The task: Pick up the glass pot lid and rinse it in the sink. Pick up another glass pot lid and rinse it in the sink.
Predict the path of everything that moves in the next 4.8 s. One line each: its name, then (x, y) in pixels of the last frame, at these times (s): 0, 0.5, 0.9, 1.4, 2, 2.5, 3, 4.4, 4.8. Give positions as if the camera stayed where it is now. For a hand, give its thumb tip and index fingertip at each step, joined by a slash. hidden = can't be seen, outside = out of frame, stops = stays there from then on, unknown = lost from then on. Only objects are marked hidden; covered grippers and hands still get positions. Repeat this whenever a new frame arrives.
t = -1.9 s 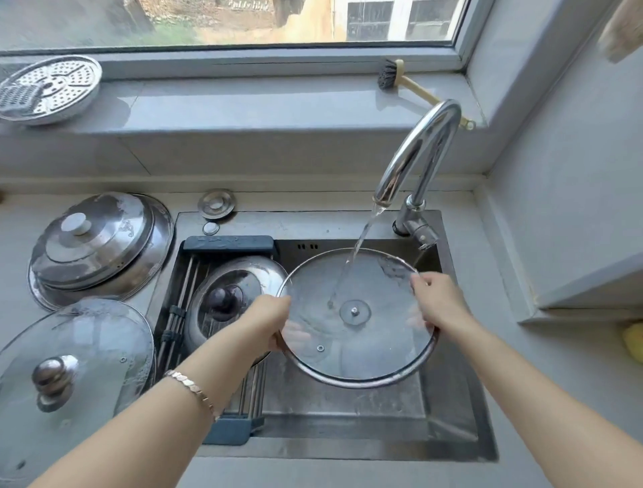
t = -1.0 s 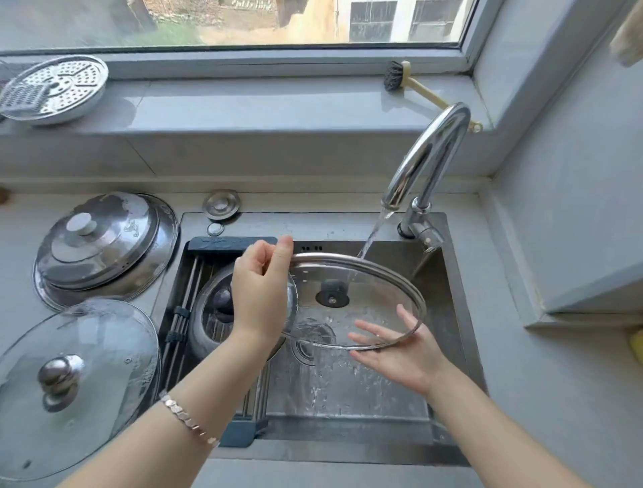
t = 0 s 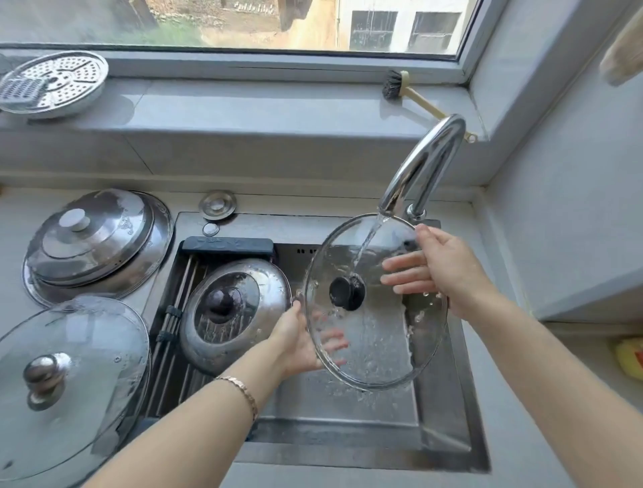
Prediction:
small glass lid with black knob: (372, 300) (322, 294) (327, 294) (339, 293) (255, 306) (223, 332) (208, 341) (215, 336) (215, 336)
large glass lid with steel knob: (55, 387) (55, 387) (55, 387) (55, 387) (55, 387) (55, 387) (55, 387) (330, 333) (346, 314)
left hand: (298, 301)/(329, 318) (272, 238)/(283, 256) (338, 227)/(330, 257) (344, 235)/(340, 261) (185, 288)/(187, 298) (132, 350)/(140, 352) (90, 350)/(98, 343) (230, 262)/(258, 299) (270, 255)/(295, 288)
right hand: (418, 225)/(405, 224) (387, 299)/(371, 300) (408, 283)/(406, 284) (376, 261)/(373, 260) (246, 305)/(262, 290) (197, 334)/(205, 327) (182, 333)/(198, 327) (419, 293)/(406, 315) (425, 272)/(416, 296)

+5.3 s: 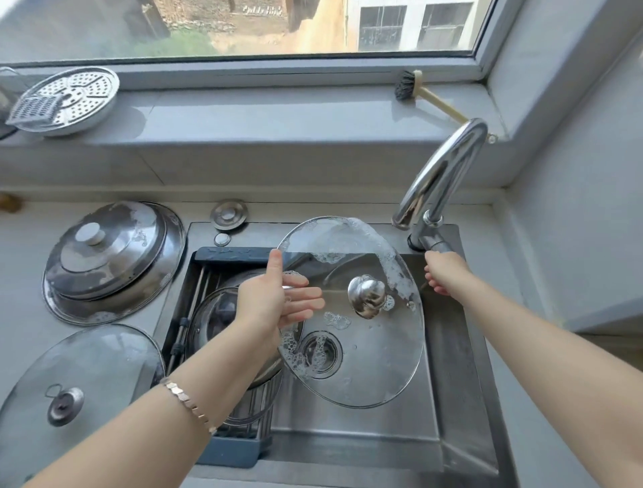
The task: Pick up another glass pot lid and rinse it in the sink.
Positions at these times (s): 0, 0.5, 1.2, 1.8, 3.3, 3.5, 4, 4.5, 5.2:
large glass lid with steel knob: (350, 310) (365, 314) (351, 330) (357, 314) (326, 298) (328, 297) (335, 306) (339, 318) (375, 298)
chrome faucet lever: (438, 254) (445, 260) (434, 270) stops
left hand: (279, 249)/(306, 282) (296, 250)/(321, 284) (302, 265)/(321, 308) (286, 251)/(311, 287) (255, 251)/(287, 286) (267, 246)/(297, 285) (250, 264)/(283, 293) (252, 272)/(280, 301) (275, 296)/(313, 320)
right hand: (427, 256)/(424, 266) (436, 261)/(432, 276) (318, 275)/(340, 233) (289, 278)/(304, 236) (323, 287)/(352, 286) (356, 265)/(360, 283) (384, 253)/(374, 238) (383, 289)/(400, 265) (421, 211)/(417, 218)

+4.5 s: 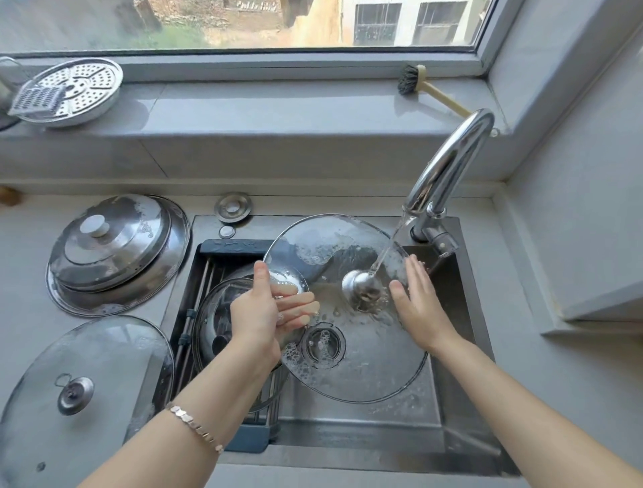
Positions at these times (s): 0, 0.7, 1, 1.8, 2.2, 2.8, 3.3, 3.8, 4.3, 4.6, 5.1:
large glass lid with steel knob: (348, 306) (384, 285) (382, 285) (352, 313) (378, 305) (378, 308) (360, 292) (377, 318) (395, 322) (390, 329) (382, 316)
left hand: (265, 260)/(293, 288) (285, 285)/(322, 307) (282, 274)/(315, 296) (287, 265)/(304, 284) (329, 254)/(351, 291) (337, 277)/(347, 286) (281, 257)/(308, 276) (295, 266)/(319, 292) (303, 264)/(330, 290) (298, 267)/(330, 297) (299, 261)/(323, 290)
right hand: (391, 277)/(406, 255) (432, 198)/(427, 206) (442, 210)/(434, 219) (366, 305)/(371, 307) (403, 299)/(388, 288) (363, 263)/(359, 248) (325, 330)/(322, 279) (348, 311)/(349, 260) (321, 294)/(323, 242) (310, 287)/(317, 239) (350, 261)/(361, 222)

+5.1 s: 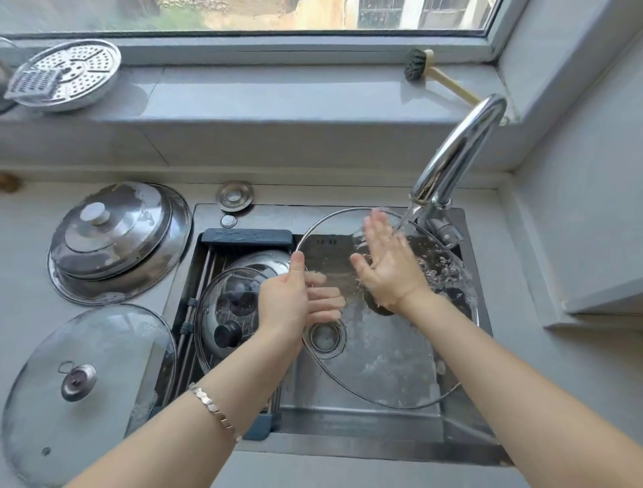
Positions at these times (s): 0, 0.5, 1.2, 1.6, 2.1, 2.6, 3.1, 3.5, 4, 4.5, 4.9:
large glass lid with steel knob: (386, 307) (377, 287) (347, 243) (349, 239) (351, 300) (406, 282) (354, 302) (357, 275) (388, 304) (326, 268) (377, 284)
left hand: (302, 251)/(326, 280) (296, 243)/(318, 268) (272, 214)/(298, 238) (260, 213)/(293, 236) (294, 238)/(309, 260) (316, 294)/(346, 315) (297, 246)/(300, 269) (334, 242)/(338, 255) (291, 269)/(321, 294) (271, 201)/(301, 234) (286, 263)/(319, 290)
right hand: (353, 251)/(366, 212) (302, 285)/(303, 235) (360, 305)/(376, 259) (278, 335)/(282, 272) (412, 305)/(399, 307) (471, 223)/(461, 215) (409, 302)/(400, 306) (370, 309)/(359, 282) (450, 291)/(456, 285) (400, 279)/(368, 294) (454, 226)/(448, 259)

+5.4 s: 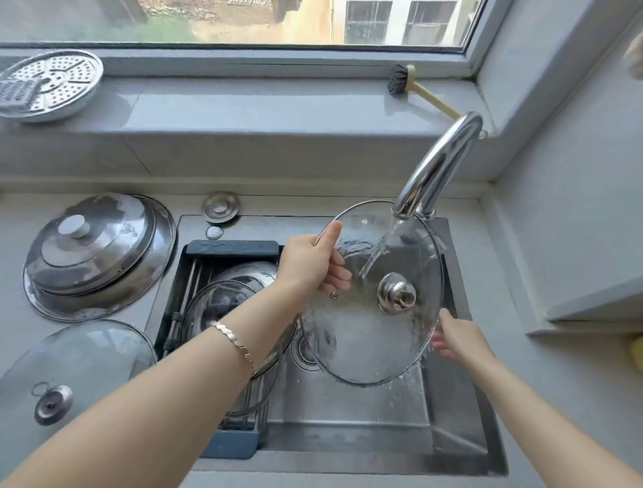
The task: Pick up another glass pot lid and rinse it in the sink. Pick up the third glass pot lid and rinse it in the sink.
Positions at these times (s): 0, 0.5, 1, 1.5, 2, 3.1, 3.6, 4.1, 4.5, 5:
large glass lid with steel knob: (372, 292) (322, 299) (316, 308) (302, 312) (299, 299) (243, 341) (223, 346) stops
large glass lid with metal disc and loop: (60, 405) (60, 405) (60, 405) (60, 405) (60, 405) (60, 405) (60, 405) (55, 420) (63, 417) (44, 431)
left hand: (336, 221)/(340, 260) (336, 225)/(325, 267) (348, 236)/(325, 287) (319, 235)/(300, 278) (191, 276)/(209, 288) (108, 359)/(123, 354) (52, 394)/(60, 377) (49, 386)/(69, 373) (24, 427)/(50, 413) (39, 411)/(36, 429)
right hand: (441, 312)/(432, 333) (409, 263)/(408, 251) (389, 312)/(376, 301) (319, 339)/(329, 289) (306, 314)/(321, 310) (197, 386)/(200, 350) (169, 334)/(178, 328) (179, 360)/(183, 358) (168, 369)/(169, 369) (145, 386)/(151, 384)

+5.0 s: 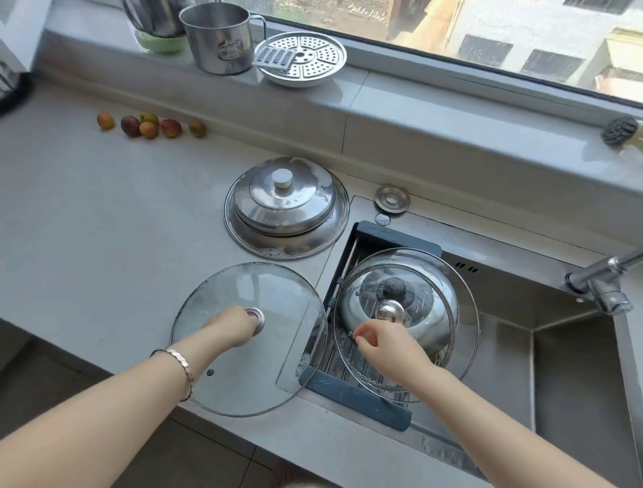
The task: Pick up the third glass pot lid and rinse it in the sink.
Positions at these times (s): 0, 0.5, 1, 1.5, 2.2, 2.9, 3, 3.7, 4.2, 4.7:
large glass lid with metal disc and loop: (248, 336) (385, 327) (611, 385) (574, 372) (613, 328) (615, 339) (622, 346) (614, 336) (617, 334) (609, 328)
chrome faucet lever: (601, 311) (601, 311) (601, 311) (601, 311) (612, 306) outside stops
left hand: (249, 319)/(243, 332) (391, 284)/(376, 306) (557, 271)/(524, 306) (558, 285)/(565, 329) (575, 253)/(575, 292) (589, 268)/(586, 309) (592, 269)/(590, 316) (583, 258)/(563, 304) (578, 257)/(580, 301) (563, 254)/(572, 297)
right hand: (356, 332)/(351, 332) (486, 276)/(466, 294) outside (639, 369)/(608, 384) (609, 301)/(593, 305) (612, 275)/(616, 268) (592, 282)/(585, 252) (556, 311)/(564, 263) (592, 270)/(589, 266) (571, 289)/(579, 273)

